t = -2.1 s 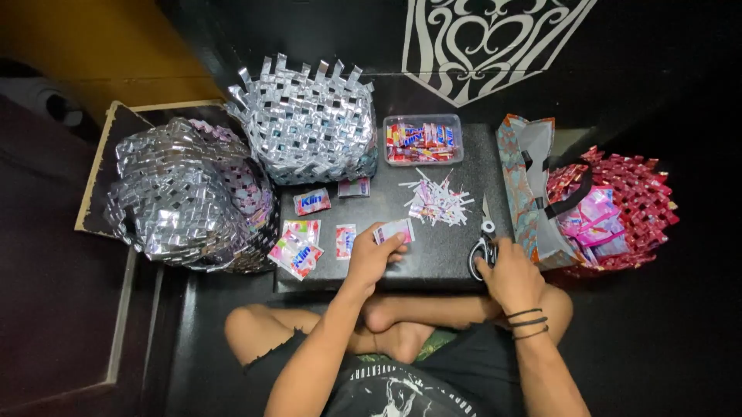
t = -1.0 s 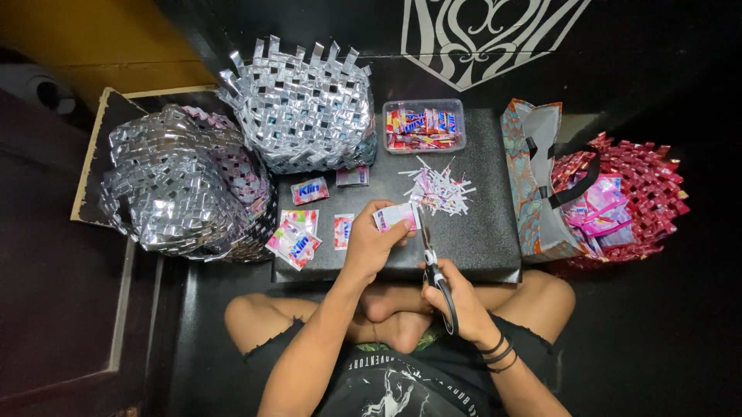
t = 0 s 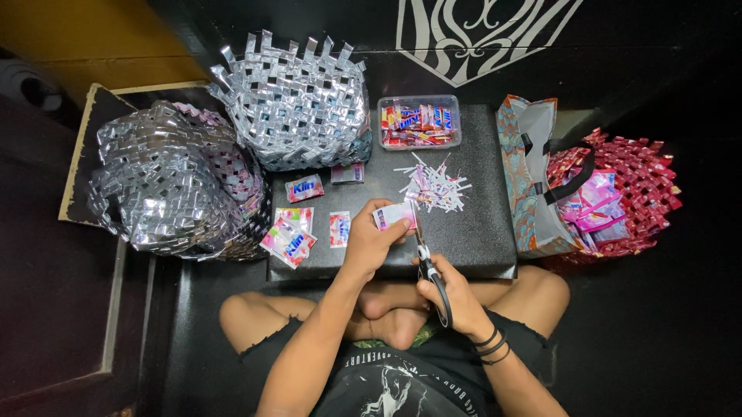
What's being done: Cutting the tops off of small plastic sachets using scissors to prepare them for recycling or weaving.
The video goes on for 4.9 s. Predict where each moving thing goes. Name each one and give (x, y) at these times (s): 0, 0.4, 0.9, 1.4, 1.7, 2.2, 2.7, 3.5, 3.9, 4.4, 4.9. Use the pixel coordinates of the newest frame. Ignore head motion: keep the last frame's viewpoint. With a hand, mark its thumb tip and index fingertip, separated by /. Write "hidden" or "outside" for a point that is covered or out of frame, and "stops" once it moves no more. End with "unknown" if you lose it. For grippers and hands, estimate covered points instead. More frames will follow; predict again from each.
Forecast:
black and white scissors: (424, 257) (425, 257) (425, 256) (428, 255) (431, 253) (457, 232) (439, 222) (456, 208) (427, 250) (416, 254) (418, 252)
pink, green and white sachet: (394, 215) (395, 215) (396, 216) (401, 215) (403, 214) (408, 223) (415, 229) (404, 222) (393, 213) stops
left hand: (408, 222)/(398, 209) (408, 223)/(397, 208) (410, 222)/(399, 208) (415, 222)/(404, 208) (417, 220)/(407, 207) (417, 234)/(407, 216) (407, 227)/(404, 217) (416, 226)/(413, 223) (407, 216)/(397, 207) stops
right hand: (415, 283)/(412, 264) (416, 282)/(413, 265) (417, 279)/(414, 266) (419, 277)/(417, 265) (421, 276)/(420, 263) (436, 250)/(446, 234) (416, 245)/(431, 227) (426, 228)/(440, 211) (415, 276)/(414, 256) (406, 278)/(403, 263) (408, 276)/(405, 261)

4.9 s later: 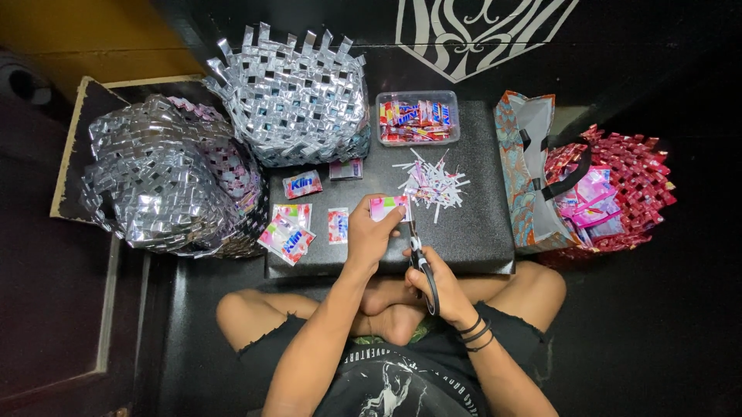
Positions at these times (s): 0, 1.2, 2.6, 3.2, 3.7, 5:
black and white scissors: (417, 248) (416, 247) (416, 248) (417, 247) (418, 247) (489, 197)
left hand: (402, 210)/(392, 203) (403, 210)/(394, 204) (403, 208)/(393, 206) (405, 209)/(395, 206) (404, 209)/(394, 205) (387, 215)/(385, 202)
right hand: (407, 272)/(404, 257) (407, 271)/(405, 258) (408, 268)/(405, 258) (409, 267)/(407, 258) (409, 268)/(406, 258) (483, 217)/(507, 218)

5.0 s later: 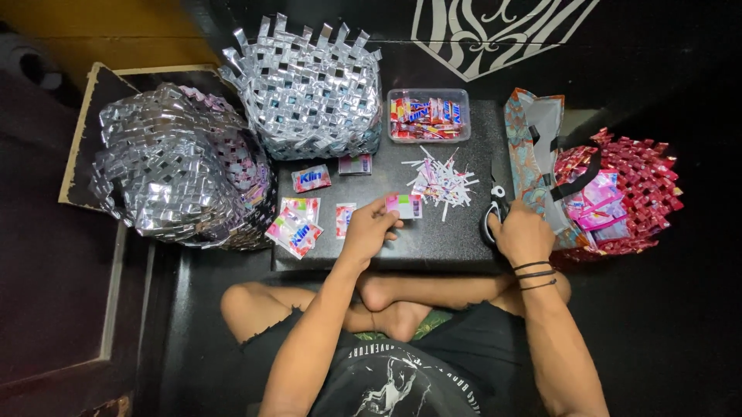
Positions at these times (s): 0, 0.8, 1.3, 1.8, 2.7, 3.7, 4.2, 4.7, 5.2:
black and white scissors: (499, 197) (493, 203) (493, 203) (493, 203) (493, 203) (494, 198) (498, 199) (434, 244) (427, 245)
pink, green and white sachet: (403, 206) (363, 182) (354, 166) stops
red and white Klin sachet: (344, 219) (344, 219) (344, 219) (344, 219) (356, 231) (404, 209) (403, 206) (397, 200) (395, 201)
left hand: (396, 212)/(394, 199) (353, 193)/(345, 185) (345, 182)/(340, 171) (343, 177)/(341, 171) (368, 271)/(364, 243) (416, 214)/(409, 203) (416, 209)/(408, 198) (409, 201)/(401, 190) (407, 202)/(397, 191)
right hand: (492, 216)/(516, 218) (382, 187)/(380, 187) (372, 171)/(371, 169) (370, 167)/(370, 167) (402, 195)/(404, 192) (487, 209)/(494, 201) (498, 225)/(514, 208) (423, 275)/(426, 249) (421, 273)/(418, 248)

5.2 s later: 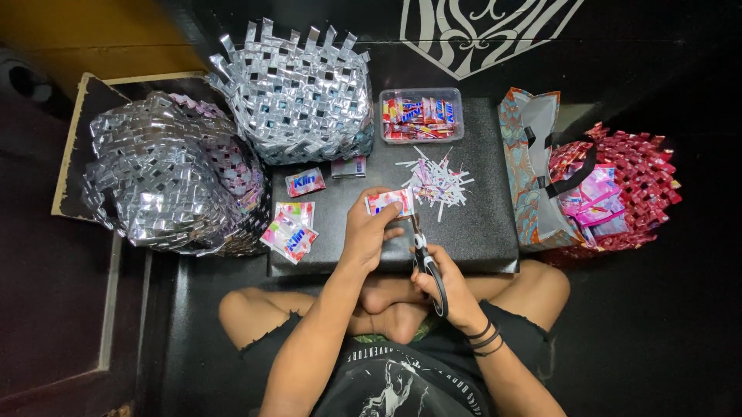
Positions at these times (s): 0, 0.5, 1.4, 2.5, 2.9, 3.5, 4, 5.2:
black and white scissors: (422, 247) (421, 244) (420, 245) (420, 244) (436, 233) (439, 212) (453, 200) (452, 203)
red and white Klin sachet: (388, 203) (388, 202) (389, 204) (391, 203) (394, 204) (414, 216) (409, 229) (406, 222)
left hand: (399, 204)/(389, 193) (400, 204)/(390, 194) (402, 204)/(392, 195) (404, 204)/(394, 195) (406, 206)/(399, 198) (408, 216)/(401, 208) (409, 217)/(405, 213) (409, 225)/(402, 204)
right hand: (415, 275)/(412, 250) (415, 273)/(414, 247) (413, 273)/(412, 252) (411, 269)/(411, 253) (422, 253)/(427, 236) (418, 235)/(430, 216) (428, 223)/(442, 202) (424, 224)/(440, 206)

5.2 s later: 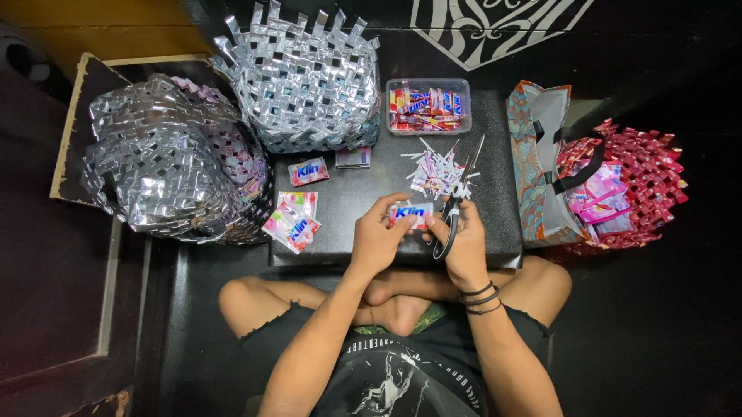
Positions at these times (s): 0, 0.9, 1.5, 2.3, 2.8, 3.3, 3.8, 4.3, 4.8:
black and white scissors: (458, 197) (463, 215) (465, 216) (493, 197) stops
red and white Klin sachet: (410, 214) (424, 225) (425, 225) (396, 211) (411, 207) (407, 197) (416, 203) (408, 206) (417, 214)
left hand: (413, 218)/(407, 196) (421, 219)/(422, 218) (418, 227)/(413, 210) (394, 209)/(392, 204) (411, 209)/(408, 196) (357, 195)/(361, 196) (406, 202)/(410, 193) (407, 209)/(395, 184) (408, 208)/(403, 220)
right hand: (429, 217)/(445, 200) (431, 229)/(455, 206) (435, 229)/(459, 206) (491, 218)/(511, 210) (435, 219)/(439, 195) (421, 200)/(418, 199) (421, 208)/(419, 202) (427, 205)/(423, 198) (411, 218)/(414, 230)

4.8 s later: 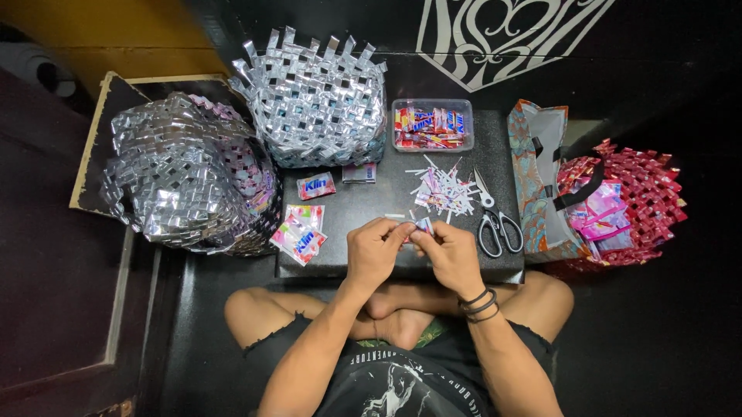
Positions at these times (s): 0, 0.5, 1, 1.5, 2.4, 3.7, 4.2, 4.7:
black and white scissors: (492, 210) (492, 210) (492, 210) (493, 213) (426, 260) stops
red and white Klin sachet: (421, 228) (419, 230) (415, 232) (405, 229) (401, 220) stops
left hand: (413, 222)/(407, 234) (413, 227)/(409, 231) (421, 236)/(416, 231) (414, 229)/(412, 229) (411, 222)/(406, 221) stops
right hand: (415, 233)/(418, 244) (411, 243)/(417, 233) (443, 225)/(439, 220) (492, 237)/(509, 222) (414, 294)/(413, 262) (416, 286)/(414, 259) stops

